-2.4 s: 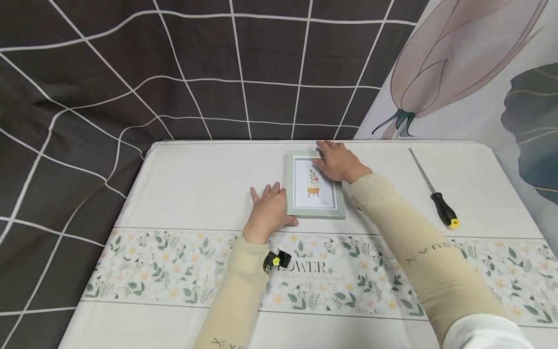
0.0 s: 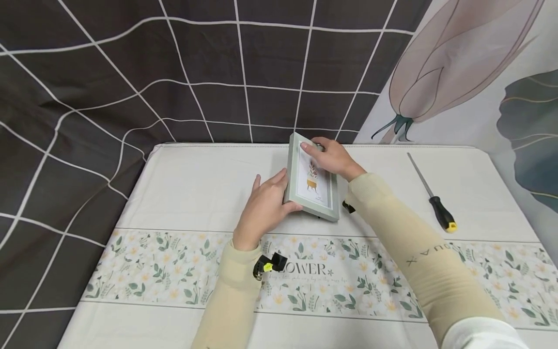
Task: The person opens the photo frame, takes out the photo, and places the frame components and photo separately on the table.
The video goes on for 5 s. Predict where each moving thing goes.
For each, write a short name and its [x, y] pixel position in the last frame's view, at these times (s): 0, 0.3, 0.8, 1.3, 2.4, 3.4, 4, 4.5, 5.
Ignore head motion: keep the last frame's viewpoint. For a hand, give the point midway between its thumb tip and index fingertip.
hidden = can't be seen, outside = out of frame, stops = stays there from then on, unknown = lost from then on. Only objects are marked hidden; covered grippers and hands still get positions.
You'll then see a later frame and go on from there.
pale green photo frame: [312, 177] [311, 175] [309, 173] [306, 172] [311, 171] [316, 170] [317, 175] [321, 176] [324, 178]
left hand: [299, 189] [301, 185] [303, 183] [306, 181] [317, 184] [324, 189] [310, 196] stops
right hand: [311, 141] [310, 137] [308, 135] [306, 133] [308, 134] [319, 136] [327, 137] [334, 140] [341, 141]

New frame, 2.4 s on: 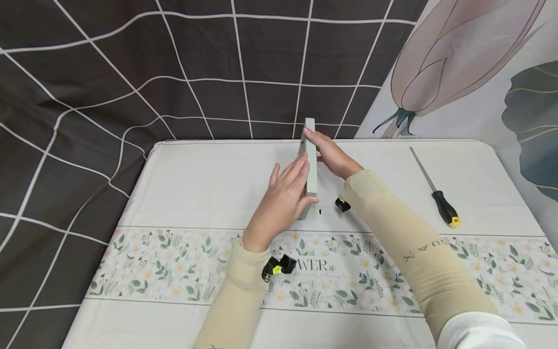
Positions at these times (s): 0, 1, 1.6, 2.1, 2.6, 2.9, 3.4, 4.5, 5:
pale green photo frame: [310, 167] [316, 166] [318, 171] [321, 172] [324, 174] [326, 175] [328, 179] [330, 184] [332, 186]
left hand: [317, 180] [324, 185] [311, 192] [308, 195] [310, 195] [311, 196] [311, 198] [314, 203] [316, 204]
right hand: [308, 130] [319, 132] [328, 132] [334, 135] [342, 136] [349, 134] [352, 140] [355, 151] [355, 156]

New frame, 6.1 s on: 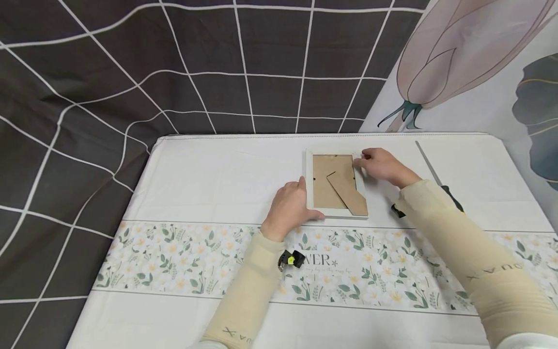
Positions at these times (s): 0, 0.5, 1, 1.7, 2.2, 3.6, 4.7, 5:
screwdriver with black and yellow handle: [442, 187] [442, 187] [442, 187] [444, 189] hidden [388, 193] [368, 200] [368, 200]
left hand: [317, 196] [318, 173] stops
right hand: [364, 161] [417, 172] [456, 201] [463, 203] unknown

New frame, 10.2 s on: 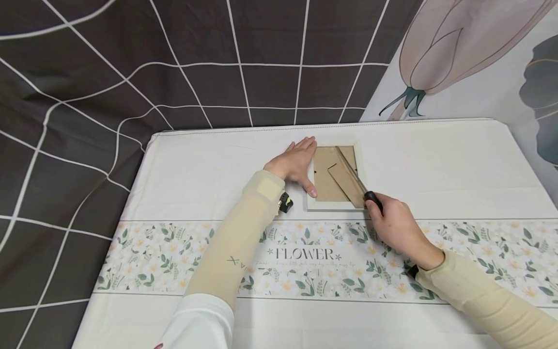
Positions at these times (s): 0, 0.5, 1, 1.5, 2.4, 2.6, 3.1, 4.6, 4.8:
screwdriver with black and yellow handle: [367, 193] [368, 192] [367, 192] [367, 191] [381, 195] [383, 199] [377, 204] [387, 186] [388, 180]
right hand: [373, 198] [373, 199] [372, 200] [372, 199] [382, 212] [383, 218] [373, 221] [381, 200] [384, 193]

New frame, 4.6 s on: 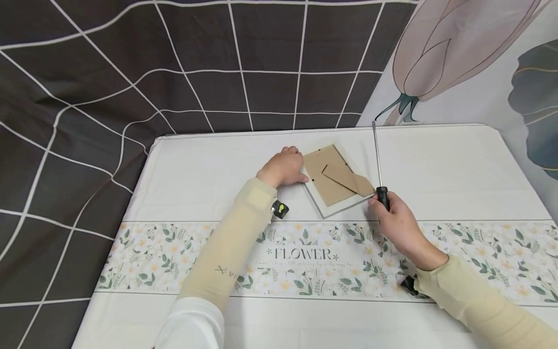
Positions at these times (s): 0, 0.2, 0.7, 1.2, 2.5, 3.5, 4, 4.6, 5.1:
screwdriver with black and yellow handle: [382, 187] [383, 181] [375, 168] [364, 158] [356, 155] [360, 159] [367, 165] [361, 201] [358, 206]
left hand: [308, 172] [306, 177] [304, 187] [308, 193] [314, 199] [313, 206] [309, 178] stops
right hand: [377, 201] [379, 194] [375, 181] [367, 170] [359, 166] [363, 170] [370, 179] [368, 213] [365, 219]

